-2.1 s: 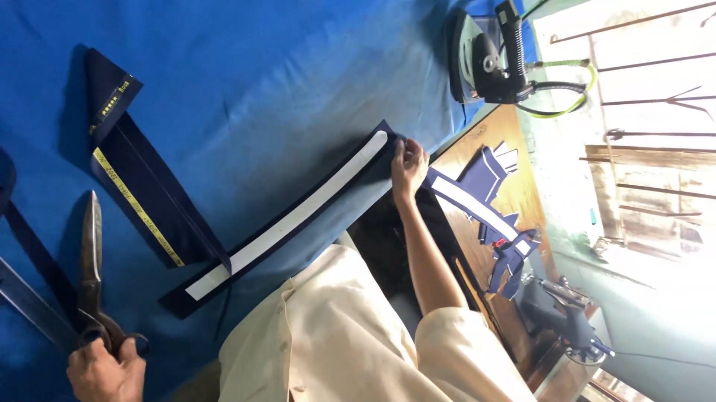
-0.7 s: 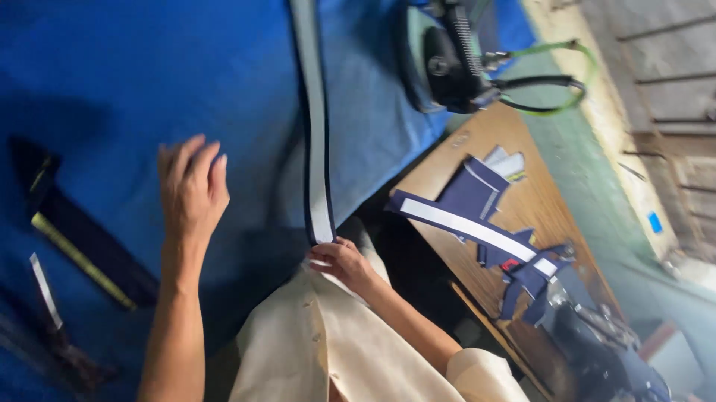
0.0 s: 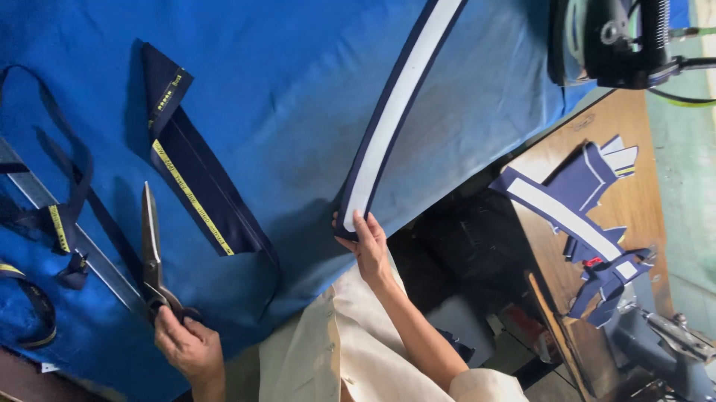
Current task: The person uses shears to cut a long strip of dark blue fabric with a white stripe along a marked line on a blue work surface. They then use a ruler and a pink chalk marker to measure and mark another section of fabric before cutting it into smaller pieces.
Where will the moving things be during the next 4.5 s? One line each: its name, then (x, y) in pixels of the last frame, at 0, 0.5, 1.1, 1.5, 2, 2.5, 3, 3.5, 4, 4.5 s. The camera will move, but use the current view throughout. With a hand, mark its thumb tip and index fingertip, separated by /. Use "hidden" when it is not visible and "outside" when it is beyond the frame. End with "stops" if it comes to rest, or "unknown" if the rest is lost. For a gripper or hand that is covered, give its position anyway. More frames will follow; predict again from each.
navy fabric strip with white stripe: (395, 103) (386, 105) (386, 109) (387, 108) (387, 110) (387, 106) (388, 108) (400, 114) (412, 138) (526, 119)
large tailor's shears: (153, 274) (227, 284) (309, 256) (313, 240) (316, 235) (318, 220) (310, 227) (85, 298) (62, 304) (62, 304)
left hand: (182, 320)/(162, 309) (238, 320)/(235, 338) (306, 304)/(304, 310) (310, 297)/(309, 302) (311, 297)/(306, 303) (308, 289)/(305, 304) (298, 305)/(294, 306) (155, 305)/(147, 322) (324, 219)/(357, 220) (390, 129)/(389, 122)
right hand: (356, 213)/(345, 207) (350, 204)/(341, 203) (344, 208)/(344, 202) (344, 208)/(343, 202) (346, 204)/(342, 201) (344, 201)/(339, 201) (364, 192)/(338, 197) (362, 244)/(358, 240) (389, 274)/(379, 268) (594, 223)/(601, 205)

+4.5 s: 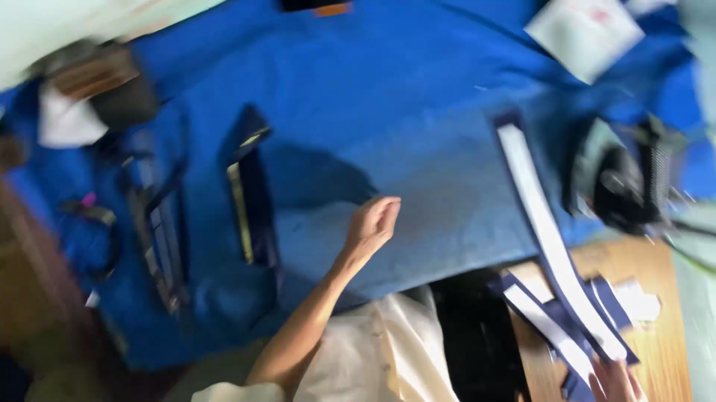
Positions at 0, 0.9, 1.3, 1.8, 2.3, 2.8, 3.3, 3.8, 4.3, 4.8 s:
navy fabric strip with white stripe: (547, 237) (552, 219) stops
large tailor's shears: (151, 259) (151, 259) (151, 259) (151, 259) (130, 257) (169, 289) (289, 342) (314, 314) (312, 309) (309, 306)
navy fabric piece with yellow selvedge: (253, 195) (327, 180) (349, 227) (355, 235) (365, 233) stops
left hand: (396, 206)/(398, 200) (247, 173)/(240, 153) (261, 281)/(255, 261) (310, 278)/(303, 255) (175, 293)/(167, 281) (191, 297)/(185, 294) (304, 378)/(307, 394) (333, 349)/(338, 358) (329, 341)/(333, 358) (325, 335)/(328, 359)
right hand: (597, 364)/(605, 347) (335, 173)/(337, 165) (409, 206)/(404, 217) (423, 214)/(442, 196) (366, 266)/(371, 240) (319, 285)/(322, 255) stops

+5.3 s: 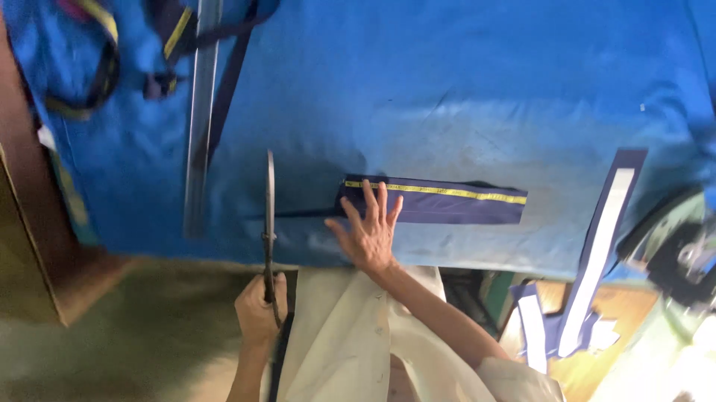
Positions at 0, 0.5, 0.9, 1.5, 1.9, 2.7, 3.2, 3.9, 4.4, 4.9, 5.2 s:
large tailor's shears: (270, 237) (167, 132) (114, 131) (142, 129) (135, 129) (144, 130) stops
long clear ruler: (202, 106) (202, 106) (202, 106) (202, 106) (202, 106) (201, 78) (158, 118) (402, 178) (419, 221) (424, 232) (424, 232)
pink triangular chalk: (74, 7) (74, 7) (74, 7) (74, 7) (73, 3) (294, 219) (305, 234) (360, 274) (350, 277) (356, 281) (357, 279)
dark selvedge ribbon with yellow lettering: (110, 39) (110, 39) (110, 39) outside outside stops
left hand: (281, 278)/(273, 302) (175, 183)/(163, 203) (145, 177)/(123, 199) (143, 205)/(132, 199) (146, 195)/(130, 188) (201, 167)/(180, 160) (144, 211)/(105, 177) (316, 207)/(330, 199) (367, 221)/(360, 217) (399, 176)/(398, 179) (417, 204)/(448, 208)
right hand: (329, 219)/(343, 202) (293, 91)/(348, 75) (169, 142)/(169, 137) outside outside (301, 220)/(313, 227) (318, 252)/(321, 261) (388, 285)/(381, 281) (379, 285)/(371, 282) (384, 290)/(377, 287) (386, 288)/(380, 285)

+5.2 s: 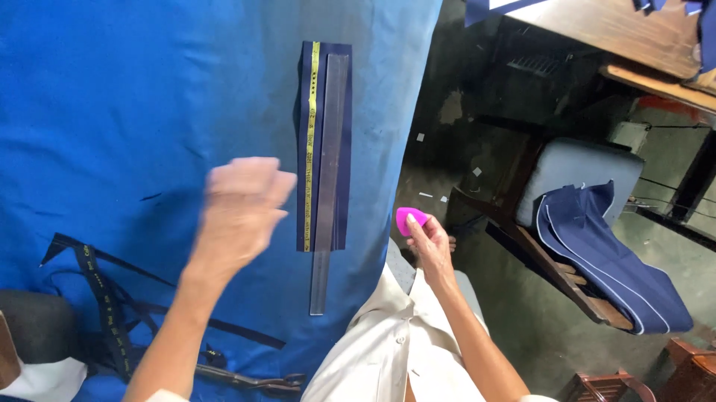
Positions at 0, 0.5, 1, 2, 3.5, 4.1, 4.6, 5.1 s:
long clear ruler: (328, 184) (329, 169) (330, 175) (328, 175) (326, 175) (327, 178) (328, 167) (327, 162)
pink triangular chalk: (409, 221) (397, 211) (382, 171) (360, 105) (302, 182) (304, 123) (313, 105) (311, 106)
left hand: (281, 206)/(285, 173) (331, 210)/(338, 155) (330, 211)/(338, 154) (326, 212)/(335, 152) (296, 193)/(292, 166) (304, 131)/(296, 107) (312, 114)/(306, 87) (309, 115)/(300, 91)
right hand: (407, 215)/(408, 215) (397, 209)/(397, 205) (383, 176)/(397, 155) (359, 108)/(371, 86) (332, 193)/(333, 165) (329, 219)/(328, 150) stops

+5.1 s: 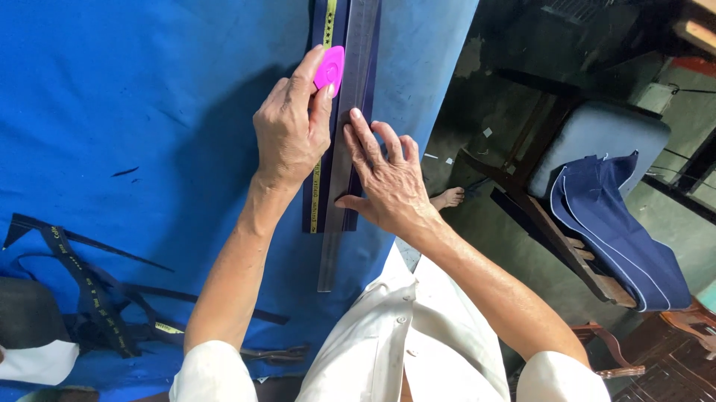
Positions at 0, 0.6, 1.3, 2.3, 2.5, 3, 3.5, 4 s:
large tailor's shears: (252, 355) (252, 355) (252, 355) (252, 355) (252, 355) (222, 399) (230, 386) (320, 309)
long clear ruler: (345, 140) (345, 157) (348, 143) (241, 167) stops
pink triangular chalk: (330, 70) (332, 55) (331, 154) (205, 213) stops
left hand: (330, 85)/(321, 53) (335, 70)/(330, 29) (335, 170)/(336, 143) (237, 340)/(219, 335) (260, 362)/(246, 357) (294, 367)/(271, 376) (295, 378)/(299, 385) (334, 332)/(332, 337)
right hand: (341, 204)/(346, 127) (343, 208)/(347, 127) (345, 208)/(347, 131) (323, 273)/(316, 241) (331, 272)/(332, 229) (374, 259)/(368, 253) (367, 256)/(357, 257) (375, 243)/(350, 257)

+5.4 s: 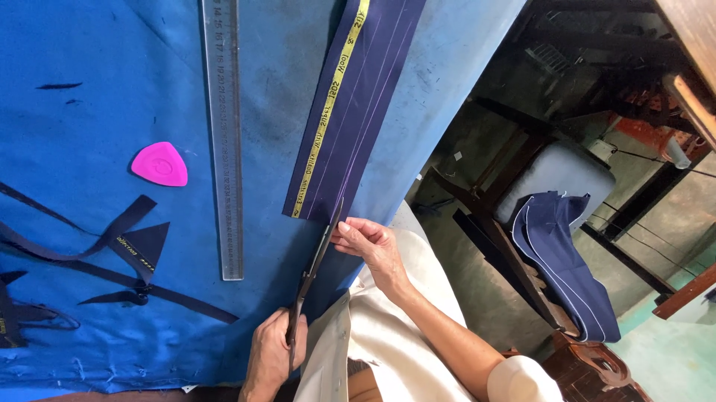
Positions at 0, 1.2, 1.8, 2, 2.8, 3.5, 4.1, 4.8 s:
large tailor's shears: (309, 275) (312, 272) (318, 258) (321, 248) (327, 220) (336, 193) (349, 160) (363, 112)
navy fabric piece with yellow selvedge: (354, 98) (356, 96) (361, 79) (361, 71) (363, 64) (365, 52) stops
left hand: (304, 318)/(303, 323) (306, 317)/(304, 322) (310, 307)/(306, 319) (312, 301)/(310, 307) (317, 280)/(315, 293) (320, 266)/(317, 283) (326, 251)/(324, 264) (339, 227)/(341, 225)

